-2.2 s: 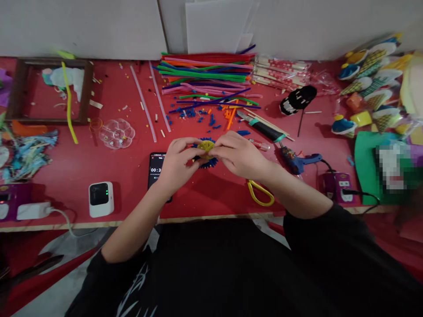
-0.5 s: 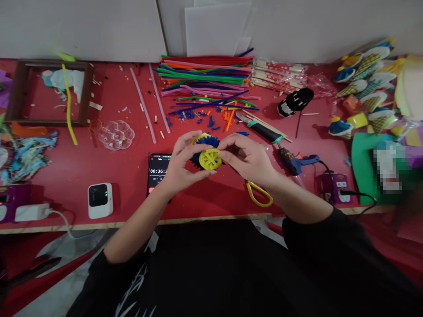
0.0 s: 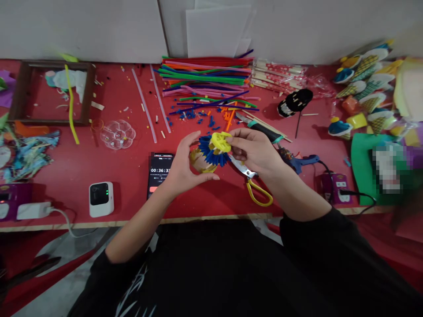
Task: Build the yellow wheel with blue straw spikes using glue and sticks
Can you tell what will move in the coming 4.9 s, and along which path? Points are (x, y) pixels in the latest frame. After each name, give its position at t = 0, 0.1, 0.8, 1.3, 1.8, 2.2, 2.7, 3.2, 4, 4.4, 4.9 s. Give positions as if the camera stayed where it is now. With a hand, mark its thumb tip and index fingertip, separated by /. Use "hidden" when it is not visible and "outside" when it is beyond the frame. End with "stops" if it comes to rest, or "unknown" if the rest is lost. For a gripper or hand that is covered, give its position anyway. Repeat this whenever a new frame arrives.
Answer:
yellow wheel craft with blue spikes: (211, 150) (212, 149) (209, 156) (208, 156) (208, 156) (208, 156) (208, 156) (206, 157) (208, 159) stops
short yellow pipe cleaner: (225, 136) (225, 135) (221, 136) (226, 143) (223, 143) (220, 144) (212, 149) (210, 154) (215, 147) stops
left hand: (219, 178)/(201, 134) (216, 169)/(202, 137) (210, 172)/(200, 139) (211, 165)/(206, 144) (188, 145)/(192, 141) (192, 143)/(194, 138) (202, 151)/(203, 149) (211, 166)/(207, 156) (212, 159)/(209, 156) (209, 154)/(209, 157) (210, 160)/(212, 159)
right hand: (222, 139)/(228, 141) (221, 138)/(228, 141) (223, 138)/(218, 139) (231, 147)/(226, 144) (229, 146)/(226, 147) (226, 148)/(224, 150) (220, 153)/(217, 157) (217, 157)/(216, 161) (218, 157)/(215, 161) (221, 154)/(215, 158) (223, 152)/(216, 159)

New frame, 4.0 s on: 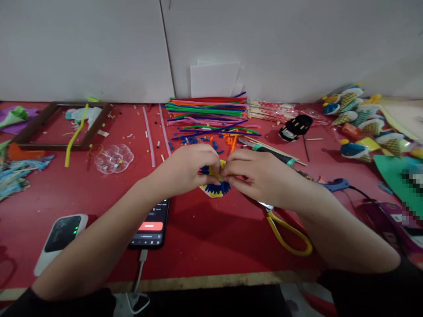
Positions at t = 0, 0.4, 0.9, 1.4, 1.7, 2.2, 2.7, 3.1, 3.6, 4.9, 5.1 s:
short yellow pipe cleaner: (222, 165) (223, 166) (223, 167) (223, 167) (224, 167) (224, 169) (221, 175) (222, 173) (221, 176) (223, 179) (223, 179)
left hand: (219, 181)/(215, 177) (215, 174)/(216, 179) (217, 181)/(220, 180) (220, 173)/(221, 176) (213, 170)/(217, 172) (212, 166)/(216, 170) (222, 188)/(218, 179) (212, 172)/(211, 167) (215, 172)/(214, 166) (217, 172)/(221, 168) (217, 171)/(222, 168)
right hand: (227, 176)/(223, 183) (231, 174)/(223, 180) (233, 171)/(224, 181) (233, 166)/(228, 173) (231, 175)/(229, 181) (232, 175)/(227, 182) (230, 176)/(226, 182) (231, 178)/(226, 184) (226, 183)/(226, 189) (229, 178)/(227, 186) (229, 176)/(226, 188)

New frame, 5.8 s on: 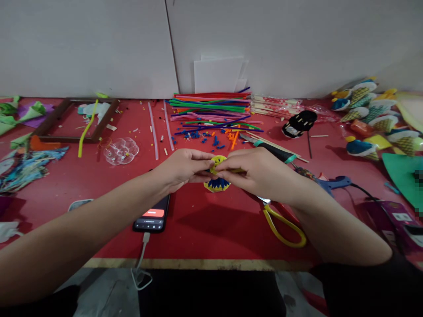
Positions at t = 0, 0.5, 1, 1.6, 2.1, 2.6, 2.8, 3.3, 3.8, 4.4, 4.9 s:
yellow wheel craft with blue spikes: (217, 175) (216, 176) (210, 195) (207, 195) (211, 179) (209, 177) (209, 177) (210, 182) (201, 174) stops
short yellow pipe cleaner: (215, 170) (215, 174) (211, 196) (213, 189) (228, 163) (240, 170) stops
blue hot glue gun: (329, 184) (329, 184) (329, 184) (329, 184) (329, 184) (329, 184) (334, 191) outside (297, 179) (312, 189) (312, 189)
black and green utility knife: (275, 151) (275, 151) (275, 151) (275, 151) (275, 151) (275, 151) (275, 151) (275, 151) (275, 151) (275, 151) (267, 146)
left hand: (218, 165)/(221, 161) (215, 166)/(220, 164) (212, 184)/(218, 184) (208, 188)/(217, 182) (207, 172)/(207, 163) (207, 193)/(208, 146) (210, 189)/(212, 152) (211, 197)/(216, 171) (208, 185)/(201, 161) (206, 184)/(200, 162) (204, 189)/(200, 162)
right hand: (220, 172)/(216, 179) (224, 176)/(217, 183) (226, 191)/(215, 203) (225, 194)/(217, 200) (242, 159)/(234, 162) unknown

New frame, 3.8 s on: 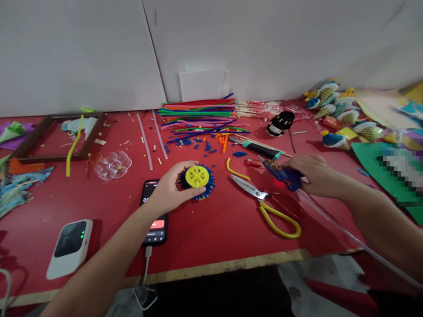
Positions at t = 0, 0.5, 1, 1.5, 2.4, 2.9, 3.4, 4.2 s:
yellow wheel craft with blue spikes: (198, 180) (196, 181) (198, 182) (196, 184) (196, 194) (181, 181) (186, 181) (197, 181)
blue hot glue gun: (286, 174) (300, 182) (300, 182) (300, 182) (300, 182) (299, 180) (345, 141) (260, 196)
black and green utility knife: (260, 149) (260, 149) (256, 147) (232, 117) (177, 106) stops
left hand: (205, 190)/(196, 167) (204, 190)/(195, 169) (202, 194)/(196, 169) (197, 192)/(195, 169) (201, 208)/(202, 182) (178, 181)/(178, 161) (196, 191)/(185, 167) (196, 193)/(195, 170)
right hand: (297, 176)/(281, 172) (319, 170)/(298, 169) (264, 156)/(264, 153) (238, 127)/(243, 123) (244, 127)/(245, 128) (312, 188)/(291, 168) (302, 153)/(281, 144) (245, 200)/(236, 193)

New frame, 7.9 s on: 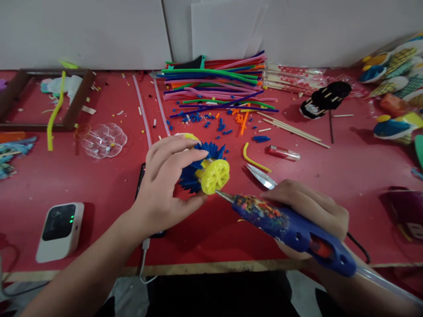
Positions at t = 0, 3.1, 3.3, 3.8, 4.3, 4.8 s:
yellow wheel craft with blue spikes: (206, 170) (199, 166) (206, 174) (215, 185) (213, 185) (216, 183)
short yellow pipe cleaner: (253, 161) (253, 161) (253, 161) (253, 161) (246, 145) (239, 155)
blue hot glue gun: (291, 229) (342, 165) (315, 156) (326, 167) (339, 173) (339, 173)
left hand: (206, 186)/(210, 157) (202, 186)/(194, 147) (205, 190)/(197, 150) (214, 200)/(208, 161) (219, 201)/(205, 161) (221, 202)/(206, 168)
right hand: (275, 221)/(264, 206) (316, 174)/(318, 148) (325, 170)/(313, 151) (360, 160)/(322, 155) (243, 148)/(244, 151) (243, 163)/(240, 166)

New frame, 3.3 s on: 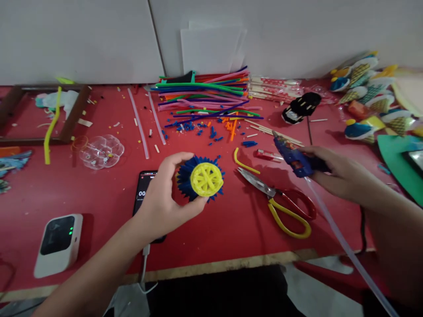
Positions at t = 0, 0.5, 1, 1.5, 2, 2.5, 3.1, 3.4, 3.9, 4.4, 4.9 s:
yellow wheel craft with blue spikes: (202, 179) (210, 189) (208, 189) (211, 186) stops
short yellow pipe cleaner: (243, 165) (243, 165) (236, 151) (227, 162) (226, 176) (219, 181) (216, 203) (214, 202) (228, 177) (228, 183) (223, 190)
blue hot glue gun: (297, 158) (309, 167) (315, 172) stops
left hand: (201, 194)/(192, 158) (210, 203)/(203, 167) (214, 203)/(200, 168) (216, 204)/(201, 174) (213, 201)/(202, 179) (219, 216)/(204, 164) (202, 202)/(213, 208) (195, 200)/(202, 213) (216, 223)/(191, 172) (210, 203)/(198, 174) (210, 204)/(204, 182)
right hand: (307, 170)/(295, 153) (335, 159)/(305, 157) (235, 153)/(235, 155) (233, 167)/(230, 170) (233, 180)/(223, 178) (236, 186)/(225, 186) (225, 211)/(219, 214) (226, 210)/(216, 211) (240, 183)/(226, 185) (237, 183)/(234, 189) (237, 187)/(227, 189)

